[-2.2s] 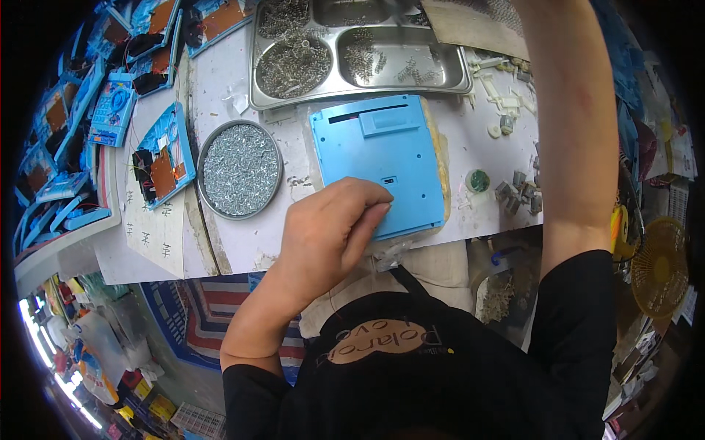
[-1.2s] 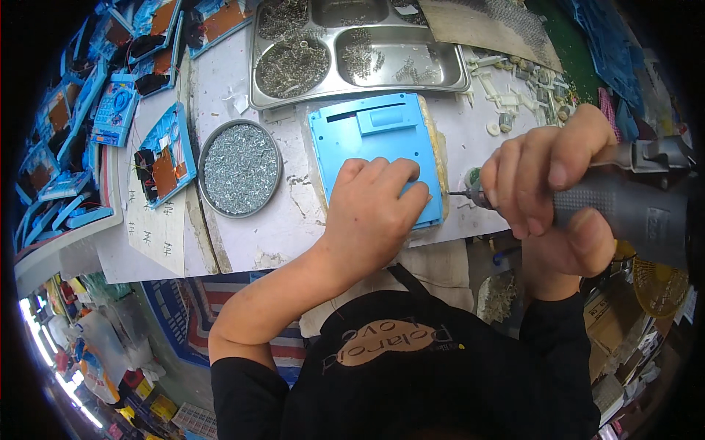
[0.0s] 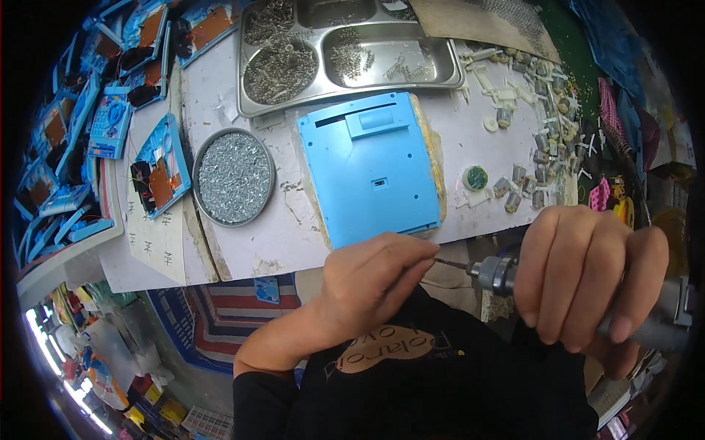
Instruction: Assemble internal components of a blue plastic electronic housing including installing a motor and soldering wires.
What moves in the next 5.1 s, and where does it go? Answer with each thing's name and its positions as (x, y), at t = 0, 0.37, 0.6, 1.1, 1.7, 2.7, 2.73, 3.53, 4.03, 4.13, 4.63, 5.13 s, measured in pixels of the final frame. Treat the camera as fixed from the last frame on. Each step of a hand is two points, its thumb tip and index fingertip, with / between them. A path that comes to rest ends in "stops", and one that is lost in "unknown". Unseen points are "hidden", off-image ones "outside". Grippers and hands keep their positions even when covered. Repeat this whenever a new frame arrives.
gray electric screwdriver: (611, 299) (601, 270) (610, 271) (599, 282) (559, 272) (510, 25) (490, 25) (607, 119) (560, 98) (524, 86) (256, 40) (254, 44)
left hand: (422, 258)/(427, 244) (425, 267)/(435, 251) (426, 265)/(436, 250) (395, 230)/(400, 219) (390, 213)/(388, 208) (392, 228)/(392, 217) (392, 228)/(391, 217) (400, 209)/(406, 188) (385, 216)/(386, 198) (351, 207)/(343, 185) (244, 181)/(240, 178) (254, 180)/(245, 189)
right hand: (601, 388)/(616, 328) (597, 357)/(597, 295) (614, 357)/(622, 296) (581, 352)/(579, 276) (474, 306)/(498, 269) (453, 67)/(473, 64) (429, 45)/(458, 51) (653, 216)/(616, 140) (609, 187)/(561, 131) (594, 195)/(538, 111) (232, 79)/(262, 59) (221, 85)/(276, 67)

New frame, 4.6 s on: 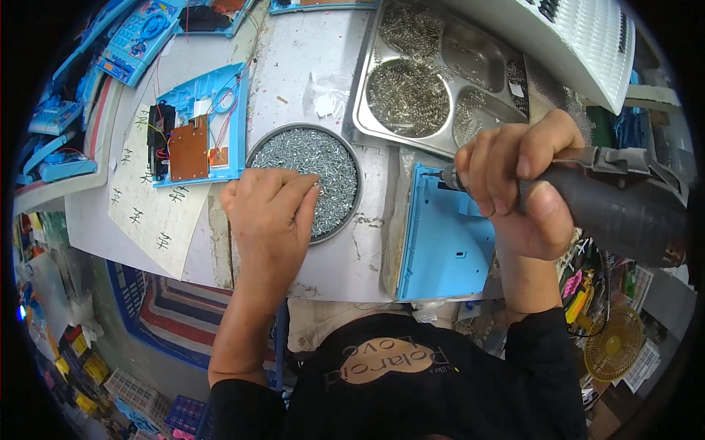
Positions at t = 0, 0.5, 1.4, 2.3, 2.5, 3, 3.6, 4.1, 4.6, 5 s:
gray electric screwdriver: (584, 198) (585, 203) (570, 320) (561, 323) (551, 294) (556, 333) (526, 343) (592, 338) (592, 277) (566, 297)
left hand: (311, 189)/(311, 186) (323, 193)/(310, 199) (391, 268)/(384, 260) (382, 278)/(373, 277) (368, 277)/(353, 277) (391, 278)/(392, 277) (391, 298)/(379, 297) (403, 296)/(401, 281) (441, 253)/(459, 240) (445, 253)/(462, 238)
right hand: (543, 196)/(531, 162) (542, 200)/(537, 184) (527, 419)/(538, 342) (498, 394)/(509, 330) (446, 352)/(476, 299) (490, 410)/(497, 344) (438, 399)/(461, 349) (584, 374)/(588, 332) (583, 298)/(581, 272) (545, 310)/(550, 286)

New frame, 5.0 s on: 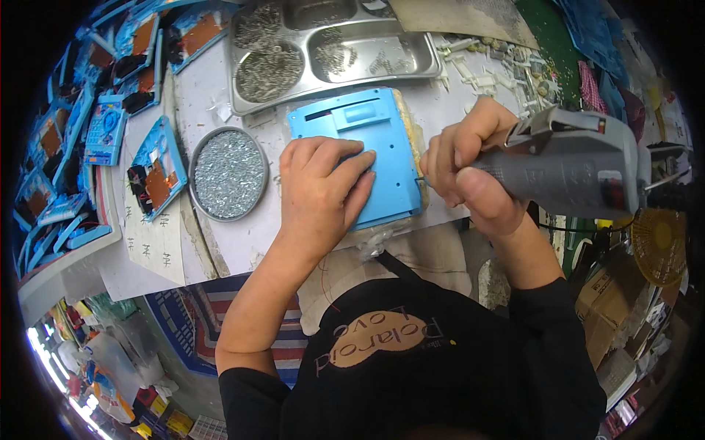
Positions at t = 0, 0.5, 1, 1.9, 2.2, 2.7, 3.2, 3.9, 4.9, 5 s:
closed blue plastic housing: (358, 159) (230, 284) (264, 301) hidden hidden hidden hidden hidden hidden hidden
gray electric screwdriver: (545, 174) (596, 136) (504, 83) hidden hidden outside stops
open blue housing with circuit board: (157, 170) (157, 170) (157, 170) (296, 134) (361, 163) (355, 163) stops
left hand: (367, 181)/(369, 158) (197, 299)/(177, 291) (245, 289)/(234, 296) (293, 249)/(288, 243) (347, 245)/(352, 238) (350, 240)/(347, 230) (392, 233)/(411, 213) (345, 271)/(339, 270) (329, 250)/(325, 235) (330, 246)/(327, 231)
right hand: (462, 181)/(468, 153) (651, 135)/(630, 95) (561, 36)/(517, 12) (378, 78)/(301, 112) (414, 160)/(408, 130) (391, 175)/(392, 168) (505, 231)/(507, 222) (345, 249)/(338, 234) unknown

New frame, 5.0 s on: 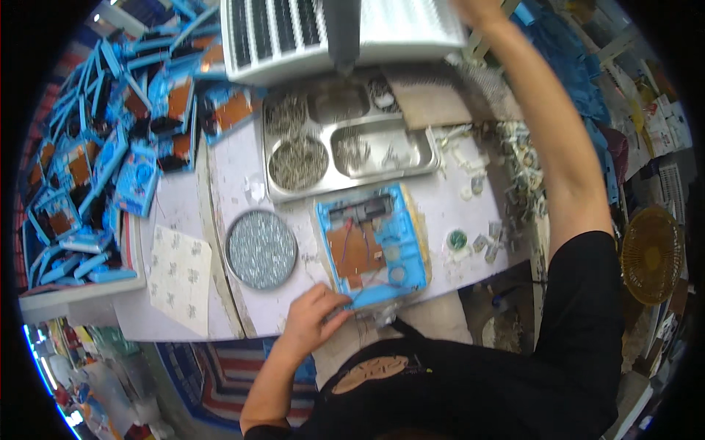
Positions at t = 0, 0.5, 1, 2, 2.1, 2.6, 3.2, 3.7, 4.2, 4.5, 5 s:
white plastic latch with stem: hidden hidden hidden (480, 168) (476, 170) (409, 163) (406, 169) (412, 172) (416, 183) (418, 185) (420, 189)
small metal spring: hidden hidden hidden hidden hidden (385, 149) (390, 143) (399, 144) (403, 157) (407, 170) (407, 167)
left hand: (347, 314)/(345, 302) (347, 314)/(345, 301) (345, 315)/(344, 303) (394, 141)/(390, 135) (393, 138)/(387, 131) (384, 145)/(381, 135) (388, 135)/(387, 128) (398, 139)/(398, 134) (408, 167)/(397, 148) (402, 168)/(400, 175) (406, 178)/(398, 177)
right hand: outside (403, 275)/(398, 267) (408, 277)/(399, 266) (481, 173)/(475, 168) (477, 170)/(469, 168) (394, 141)/(398, 149) (395, 143)/(394, 155) (406, 141)/(399, 146) (407, 154)/(408, 168) (413, 164)/(415, 158) (408, 161)/(409, 178)

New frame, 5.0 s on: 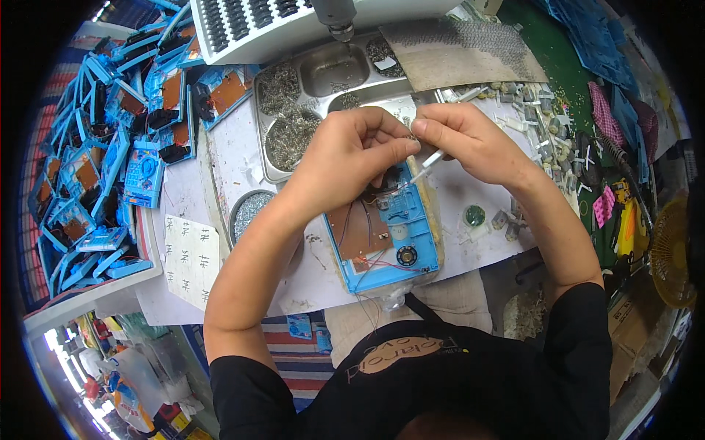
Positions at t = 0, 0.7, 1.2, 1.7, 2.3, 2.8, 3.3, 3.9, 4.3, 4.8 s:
white plastic latch with stem: (431, 161) (432, 166) (436, 163) (434, 160) (431, 156) (424, 147) (418, 140) (419, 267) (439, 309) (487, 261)
left hand: (414, 149)/(405, 148) (404, 144)/(406, 154) (409, 151)/(405, 137) (391, 125)/(380, 156) (396, 117)/(396, 143) (389, 117)/(393, 156) (382, 109)/(378, 142) (395, 275)/(413, 280) (423, 296)/(427, 318) (407, 225)/(401, 213)
right hand: (414, 129)/(418, 148) (416, 143)/(421, 147) (411, 132)/(423, 157) (422, 147)/(418, 129) (415, 126)/(418, 142) (417, 139)/(414, 123) (413, 116)/(417, 106) (427, 262)/(439, 249) (437, 322)/(440, 302) (498, 272)/(478, 244)

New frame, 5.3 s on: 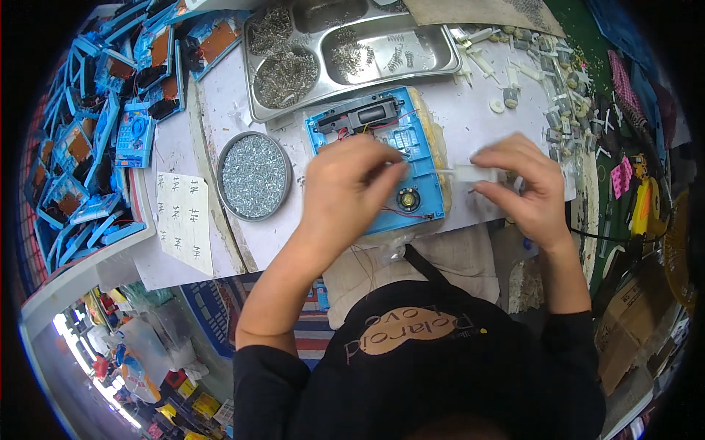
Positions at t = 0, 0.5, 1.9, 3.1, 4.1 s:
white plastic latch with stem: (474, 174) (410, 170) hidden (411, 169) (411, 169)
small gray motor with pulley: hidden hidden (506, 93) (558, 154) (494, 158)
left hand: (398, 167)/(396, 160) (379, 171)/(371, 164) (478, 102)/(463, 83) (515, 13)/(503, 4) (419, 228)/(427, 213)
right hand: (478, 189)/(479, 160) (432, 177)/(426, 163) (511, 109)/(516, 89) (564, 174)/(562, 144) (502, 170)/(487, 145)

